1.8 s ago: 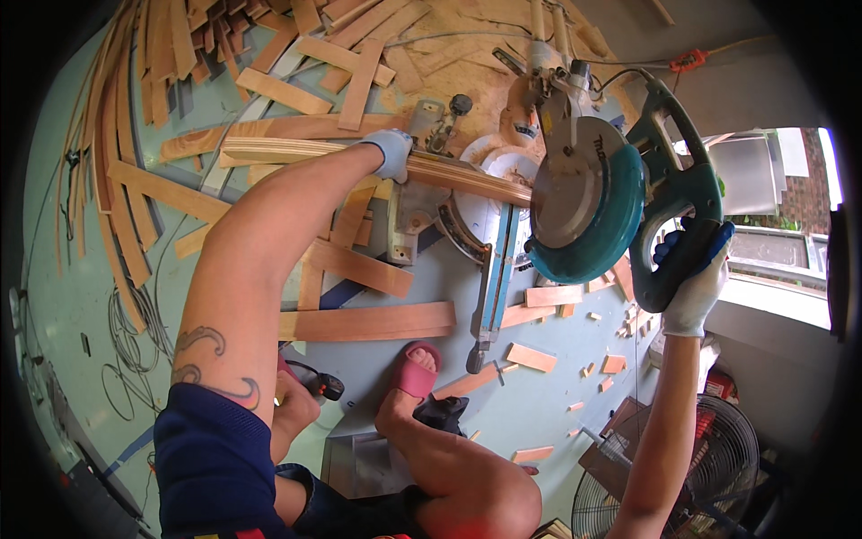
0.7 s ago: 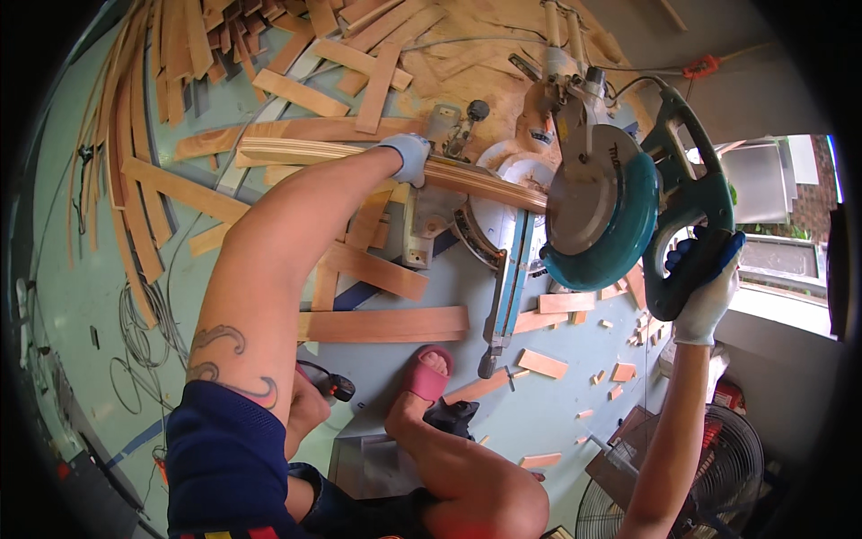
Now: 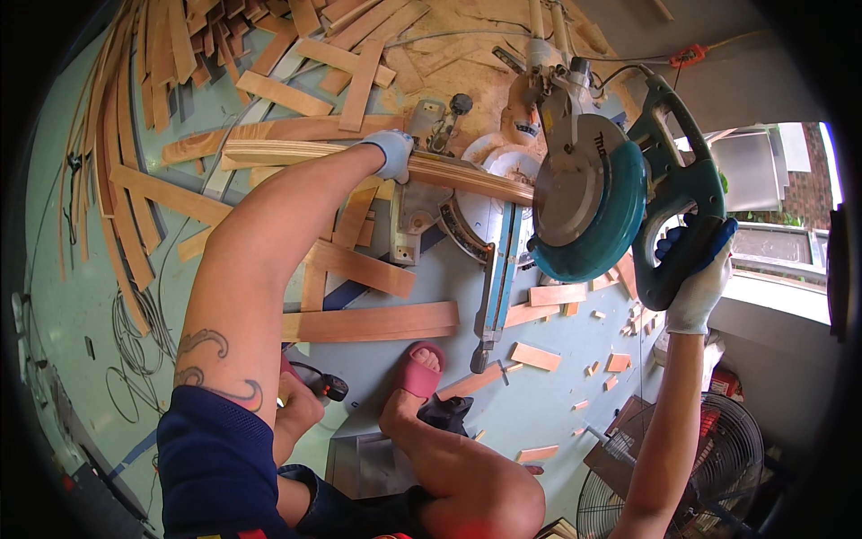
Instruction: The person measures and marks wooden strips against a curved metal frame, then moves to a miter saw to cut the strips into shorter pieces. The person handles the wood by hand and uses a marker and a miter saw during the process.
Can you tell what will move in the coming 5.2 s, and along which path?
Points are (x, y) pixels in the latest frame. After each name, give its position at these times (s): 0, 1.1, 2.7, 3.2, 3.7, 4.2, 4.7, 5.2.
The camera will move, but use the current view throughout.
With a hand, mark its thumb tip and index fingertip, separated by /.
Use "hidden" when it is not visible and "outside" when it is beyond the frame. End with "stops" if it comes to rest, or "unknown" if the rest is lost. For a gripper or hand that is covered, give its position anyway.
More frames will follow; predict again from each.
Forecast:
teal miter saw head: (616, 199) (675, 265) hidden hidden hidden (634, 195) (633, 211) (637, 251)
bundle of wooden strips: (387, 160) (353, 282) (360, 301) stops
long wooden strip: hidden hidden (382, 158) (345, 135) (368, 149) (382, 154) (360, 220) (367, 294)
left hand: (401, 181)/(398, 158) (355, 314)/(351, 262) (321, 166)/(309, 145) (328, 150)/(316, 131) (335, 155)/(326, 138) (337, 158)/(328, 140) (288, 230)/(296, 204) (330, 320)/(325, 274)
right hand: (721, 223)/(689, 227) (755, 181)/(711, 201) unknown

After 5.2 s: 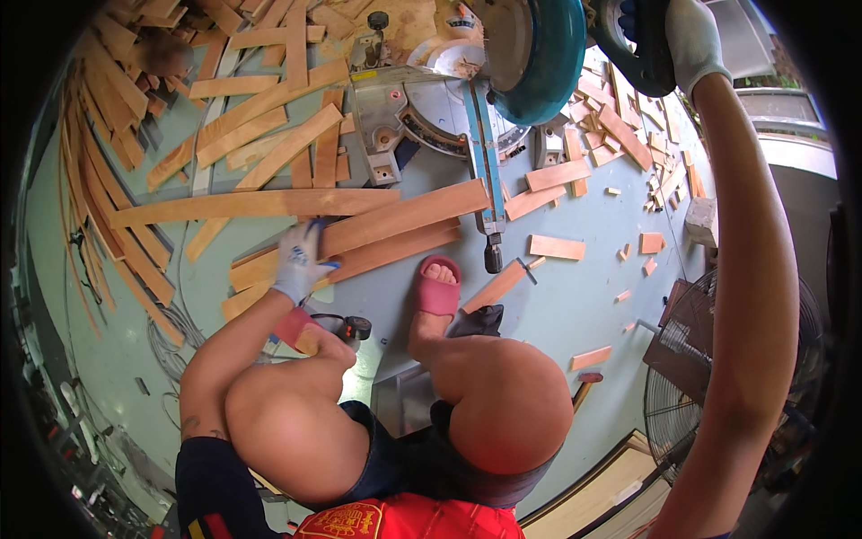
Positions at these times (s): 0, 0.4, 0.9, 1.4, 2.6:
teal miter saw head: (559, 47) (555, 34) (549, 13) (539, 11) hidden
bundle of wooden strips: (361, 243) (328, 208) (172, 262) (178, 239) (169, 193)
left hand: (336, 264)/(318, 222) (303, 250)/(279, 216) (238, 250)/(200, 238) (235, 234)/(202, 234) (262, 214)/(226, 189)
right hand: outside outside outside outside (84, 329)/(54, 234)

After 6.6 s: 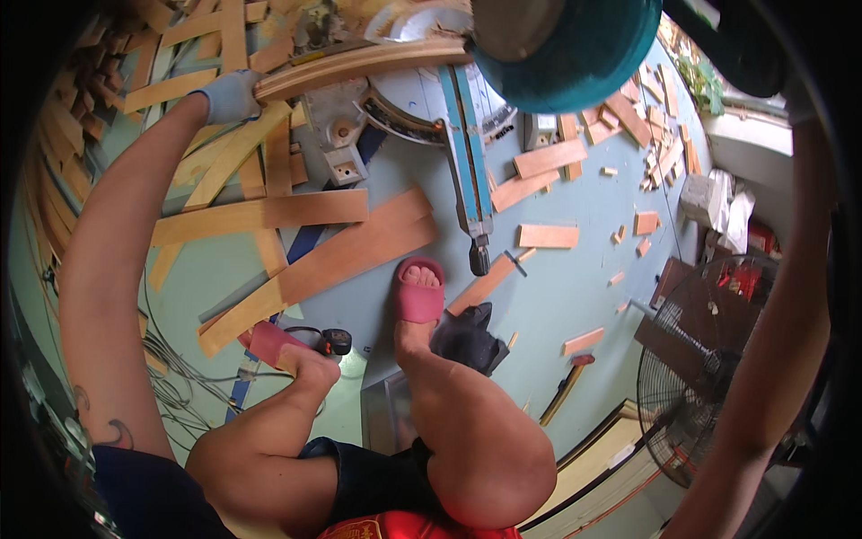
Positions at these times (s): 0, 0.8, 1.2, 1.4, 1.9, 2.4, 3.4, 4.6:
teal miter saw head: (606, 38) (553, 12) (547, 14) (546, 16) outside outside outside outside
bundle of wooden strips: (290, 81) (281, 88) (279, 87) (279, 88) (315, 167) (270, 182) (465, 210) (467, 199)
left hand: (256, 107)/(264, 83) (258, 111)/(274, 95) (258, 111)/(273, 95) (258, 113)/(272, 95) (309, 206)/(274, 181) (330, 241)/(280, 233) (470, 247)/(458, 235) (471, 225)/(454, 214)

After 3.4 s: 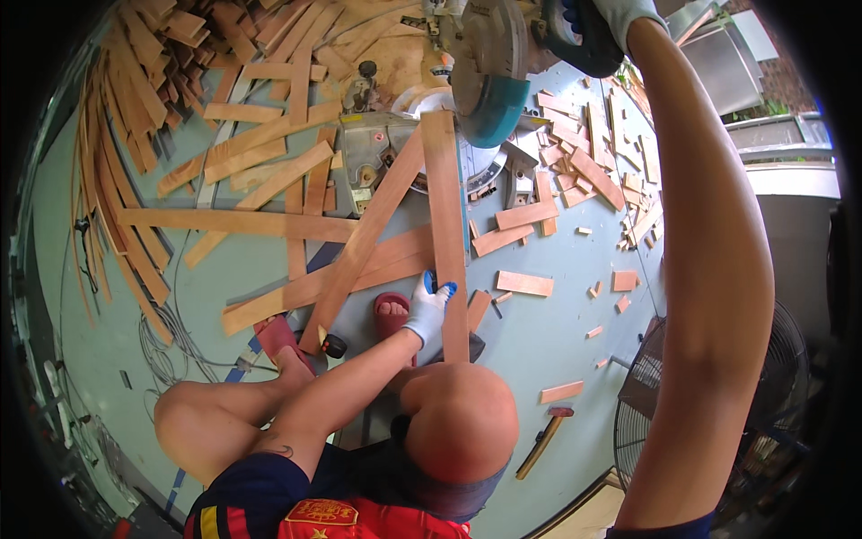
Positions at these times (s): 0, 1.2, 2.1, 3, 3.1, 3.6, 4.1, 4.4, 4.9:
teal miter saw head: (519, 57) (505, 80) (492, 100) (488, 109) (488, 106) (510, 66) (506, 70) (506, 72) (511, 78)
bundle of wooden strips: (447, 243) (449, 239) (446, 236) (446, 227) (447, 228) (420, 264) stops
long wooden strip: (364, 240) (364, 240) (364, 240) (364, 240) (364, 240) (364, 240) (336, 251) (318, 197) (430, 248)
left hand: (453, 281)/(445, 272) (458, 268)/(446, 260) (466, 267)/(453, 260) (463, 270)/(451, 267) (462, 265)/(451, 265) (417, 306)/(407, 295) (351, 280)/(330, 257) (381, 227)/(345, 208) (468, 291)/(428, 276)
right hand: outside (603, 16)/(575, 40) (599, 111)/(573, 115) (574, 145)/(557, 140) (573, 137)/(555, 135) outside/(574, 26) outside/(576, 30) outside/(574, 22) outside/(572, 24)

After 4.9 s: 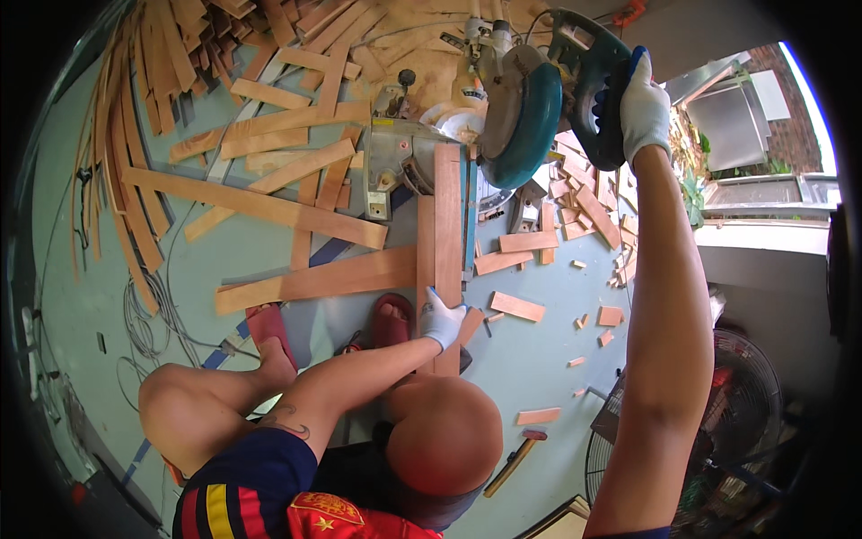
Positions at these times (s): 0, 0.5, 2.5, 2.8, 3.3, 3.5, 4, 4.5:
teal miter saw head: (545, 115) (543, 112) (517, 135) (515, 135) (521, 129) (555, 81) stops
bundle of wooden strips: (426, 276) (426, 276) (426, 276) (426, 276) (426, 276) (426, 276) (418, 292) (453, 275)
long wooden strip: (448, 259) (457, 259) (465, 263) (464, 259) (463, 245) (445, 257) hidden hidden
white marker with red cap: hidden hidden hidden hidden hidden (644, 200) (563, 273) (473, 340)
left hand: (464, 307)/(426, 287) (470, 305)/(437, 285) (479, 302)/(447, 283) (477, 298)/(440, 279) (478, 302)/(439, 282) (465, 309)/(429, 292) (421, 330)/(404, 318) (459, 306)/(470, 303)
right hand: (638, 52)/(608, 74) (643, 60)/(609, 79) (606, 173)/(586, 172) (595, 175)/(577, 173) (594, 157)/(578, 158) (627, 183)/(609, 175) (424, 344)/(431, 340) (463, 340)/(470, 326)

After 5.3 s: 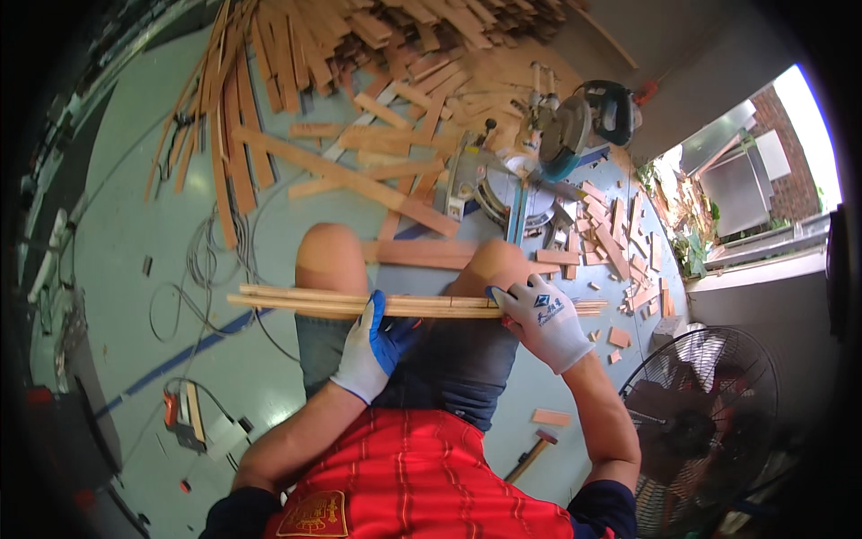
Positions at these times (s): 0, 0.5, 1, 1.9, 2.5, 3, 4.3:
bundle of wooden strips: (418, 306) (467, 306) (453, 310) (425, 312) (439, 316) (443, 315) (420, 318)
white marker with red cap: (508, 322) (597, 336) (602, 350) (610, 376) (522, 422) (536, 409) hidden
short wooden offcut: (551, 418) (551, 418) (551, 418) (551, 418) (551, 418) (551, 418) (558, 345)
left hand: (379, 300)/(398, 301) (393, 325)/(390, 289) (390, 325)/(387, 290) (403, 330)/(391, 300) (399, 329)/(390, 300) (372, 318)/(379, 282) (378, 318)/(379, 284)
right hand: (511, 322)/(500, 293) (578, 321)/(598, 293) (592, 336)/(589, 319) (650, 384)/(618, 361) (554, 418)/(494, 466) (575, 376)/(545, 396) (577, 386)/(569, 359)

